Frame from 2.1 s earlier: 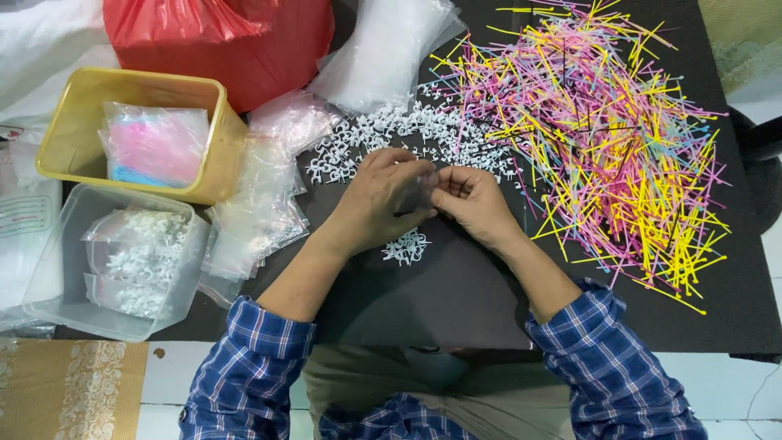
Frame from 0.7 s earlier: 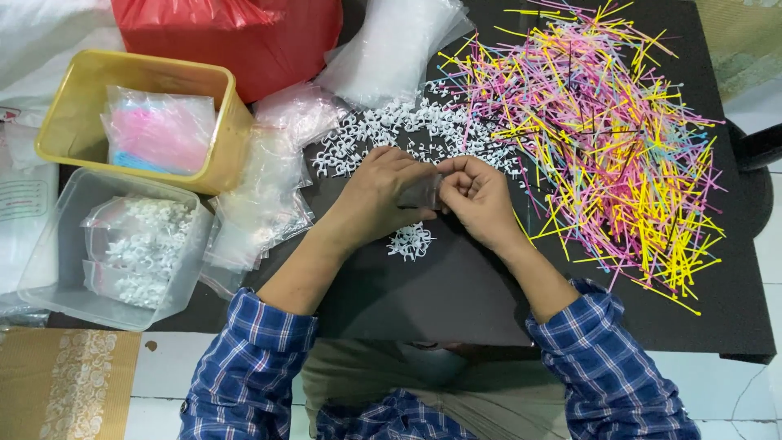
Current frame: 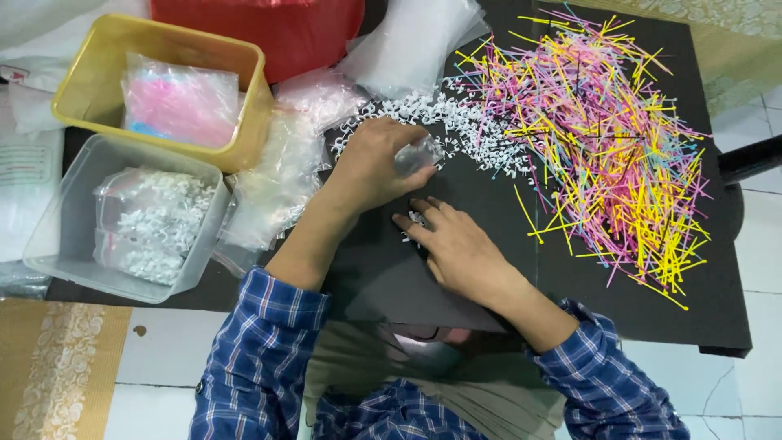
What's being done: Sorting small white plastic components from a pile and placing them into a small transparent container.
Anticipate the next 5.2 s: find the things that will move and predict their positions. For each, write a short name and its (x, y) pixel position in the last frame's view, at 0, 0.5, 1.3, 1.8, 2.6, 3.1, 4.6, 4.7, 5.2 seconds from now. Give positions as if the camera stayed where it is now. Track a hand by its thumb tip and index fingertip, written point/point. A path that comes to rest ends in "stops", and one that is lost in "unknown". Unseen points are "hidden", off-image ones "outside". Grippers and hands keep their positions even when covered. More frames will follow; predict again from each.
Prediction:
small clear zip bag: (417, 155) (419, 161) (429, 178) (433, 177) (430, 178) (427, 168) (416, 156) (416, 155) (419, 162)
small bunch of white plastic clips: (412, 224) (413, 230) (417, 230) (417, 230) (417, 230) (417, 230) hidden hidden (430, 226)
left hand: (428, 171)/(427, 137) (428, 183)/(430, 140) (438, 198)/(438, 156) (445, 197)/(443, 158) (447, 197)/(447, 158) (440, 186)/(438, 148) (429, 170)/(425, 138) (428, 170)/(424, 136) (431, 179)/(428, 142)
right hand: (433, 253)/(401, 221) (425, 231)/(417, 228) (469, 175)/(472, 164) (448, 173)/(452, 162) (451, 175)/(456, 148) (504, 191)/(495, 180) (401, 234)/(405, 217) (408, 232)/(416, 220) (444, 244)/(414, 227)

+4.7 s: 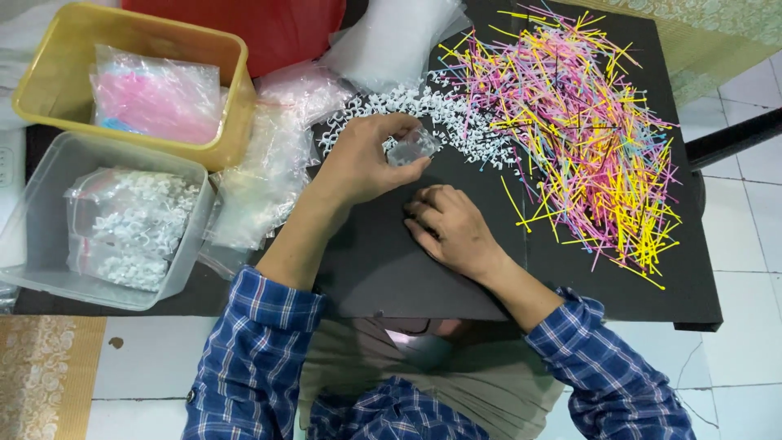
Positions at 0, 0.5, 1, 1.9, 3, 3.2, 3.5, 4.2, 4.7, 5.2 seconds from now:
small clear zip bag: (412, 147) (414, 154) (417, 165) (431, 173) (429, 169) (429, 172) (429, 175) (431, 186) (429, 180) (437, 188)
small bunch of white plastic clips: hidden (425, 218) (446, 222) (446, 218) (441, 214) (447, 219) (453, 221) (438, 181) (431, 178) (440, 188)
left hand: (425, 162)/(420, 128) (427, 171)/(423, 134) (430, 182)/(428, 143) (444, 195)/(444, 159) (446, 185)/(442, 149) (447, 185)/(443, 150) (450, 189)/(448, 153) (457, 199)/(454, 157) (455, 184)/(452, 145) (470, 200)/(464, 156)
right hand: (404, 225)/(411, 213) (439, 237)/(408, 220) (448, 204)/(441, 194) (453, 170)/(440, 157) (465, 244)/(430, 215) (459, 232)/(443, 222) (462, 220)/(453, 218) (469, 177)/(458, 160) (459, 227)/(451, 218) (490, 175)/(483, 168)

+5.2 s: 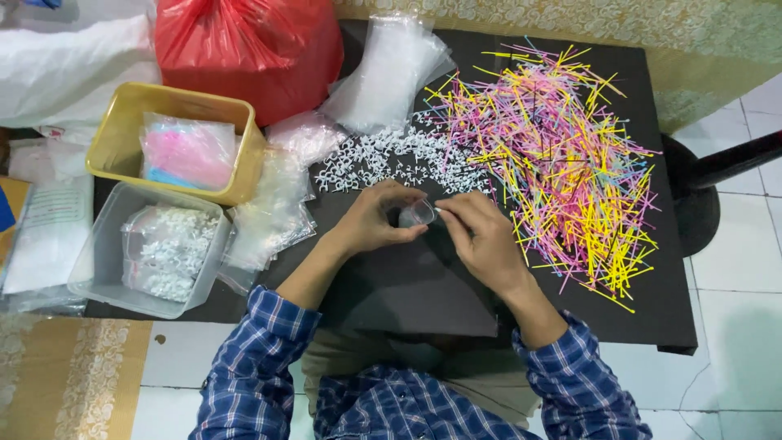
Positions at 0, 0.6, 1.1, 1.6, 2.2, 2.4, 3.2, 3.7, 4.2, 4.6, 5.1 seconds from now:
small clear zip bag: (417, 214) (421, 230) (416, 234) (316, 226) (205, 234) (167, 238) stops
small bunch of white plastic clips: (413, 216) (427, 232) (416, 235) (315, 228) (210, 234) (179, 238) stops
small bunch of white plastic clips: hidden hidden hidden hidden hidden hidden hidden (436, 184) (427, 197) (420, 202) (416, 206)
left hand: (426, 232)/(423, 194) (407, 240)/(409, 199) (394, 236)/(398, 206) (264, 237)/(251, 202) (226, 224)/(211, 197) (356, 221)/(358, 191) (395, 188)/(410, 170) (409, 204)/(428, 191) (403, 200)/(420, 190) (398, 198)/(419, 178) (399, 199)/(413, 192)
right hand: (439, 212)/(434, 206) (473, 233)/(468, 224) (427, 248)/(421, 228) (312, 256)/(309, 234) (321, 232)/(318, 223) (398, 203)/(394, 191) (459, 173)/(453, 161) (451, 191)/(445, 180) (450, 188)/(440, 180) (452, 188)/(435, 177) (435, 200)/(417, 192)

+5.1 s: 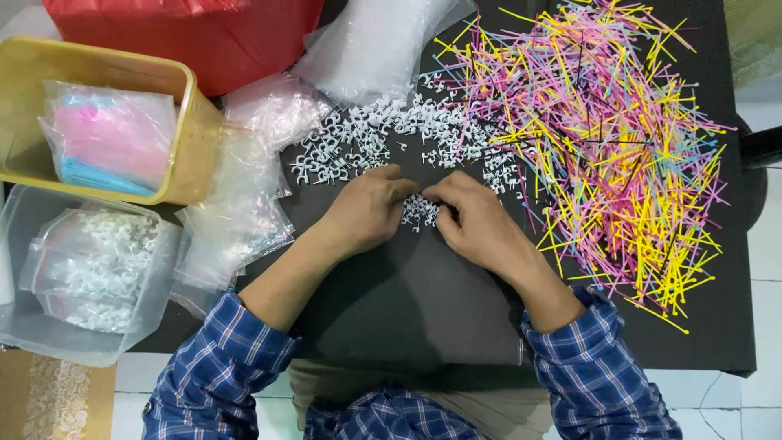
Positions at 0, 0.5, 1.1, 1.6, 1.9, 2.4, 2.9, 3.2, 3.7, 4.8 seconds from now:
small bunch of white plastic clips: (419, 211) (420, 212) (420, 212) (426, 209) (427, 211) (436, 220) (428, 221) (426, 224) (427, 230) (421, 240)
light blue cable tie: hidden hidden (456, 210) (455, 215) (455, 219) (454, 225) hidden hidden hidden (456, 246)
left hand: (396, 200)/(415, 190) (386, 179)/(411, 159) (394, 191)/(421, 170) (398, 194)/(422, 177) (405, 232)/(427, 179) (436, 246)/(443, 191) (414, 249)/(423, 196) (432, 264)/(430, 180) (429, 264)/(430, 201) (367, 176)/(374, 164)
right hand: (444, 206)/(421, 193) (448, 185)/(425, 165) (473, 173)/(459, 159) (460, 186)/(444, 174) (463, 207)/(442, 179) (473, 214)/(458, 202) (460, 218)/(449, 208) (462, 226)/(440, 186) (477, 219)/(458, 210) (469, 185)/(454, 158)

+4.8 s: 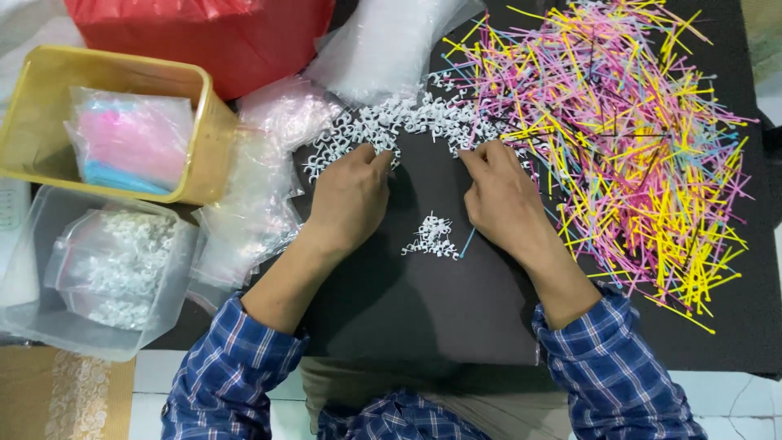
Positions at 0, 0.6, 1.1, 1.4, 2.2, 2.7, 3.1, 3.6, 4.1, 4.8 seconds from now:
light blue cable tie: (467, 243) (467, 243) (481, 251) (489, 256) stops
left hand: (376, 176)/(383, 164) (397, 192)/(415, 174) (409, 217)/(426, 201) (438, 268)/(441, 211) (415, 257)/(422, 206) (355, 173)/(368, 156) (366, 182)/(379, 170) (386, 184)/(400, 175) (389, 191)/(403, 187) (412, 261)/(421, 222)
right hand: (479, 183)/(463, 156) (462, 191)/(440, 173) (453, 211)/(431, 204) (485, 226)/(476, 230) (452, 266)/(445, 204) (437, 223)/(435, 202) (435, 208)/(432, 195) (436, 208)/(431, 196) (439, 204)/(429, 187) (447, 256)/(435, 212)

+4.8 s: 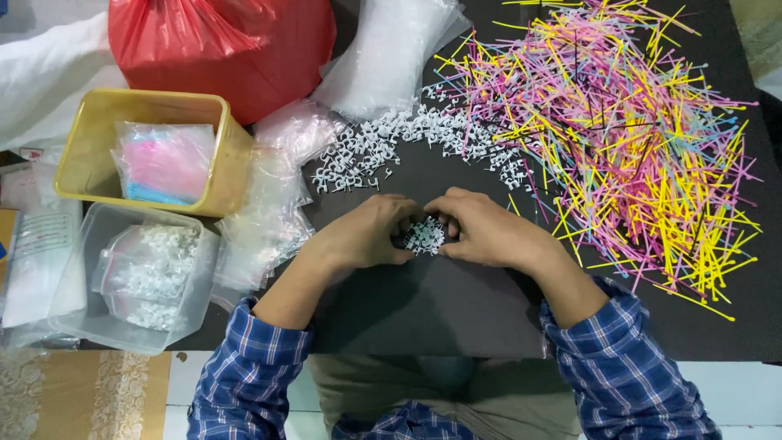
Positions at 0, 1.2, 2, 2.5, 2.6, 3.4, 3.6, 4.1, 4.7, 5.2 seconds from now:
small clear zip bag: hidden hidden (435, 133) (438, 120) (435, 123) (418, 156) (416, 154) (417, 161) (420, 171) (405, 154)
left hand: (411, 255)/(418, 220) (243, 286)/(244, 281) (423, 135)/(426, 125) (421, 157)/(424, 151) (417, 152)/(421, 147) (423, 174)/(414, 177) (422, 173)/(416, 143) (441, 190)/(427, 137) (438, 192)/(432, 149) (425, 171)/(409, 131)
right hand: (444, 249)/(432, 211) (435, 225)/(431, 211) (436, 148)/(432, 149) (441, 143)/(440, 144) (439, 145)/(438, 147) (438, 153)/(434, 151) (437, 158)/(433, 152) (439, 157)/(440, 140) (434, 158)/(435, 146) (441, 264)/(398, 231)

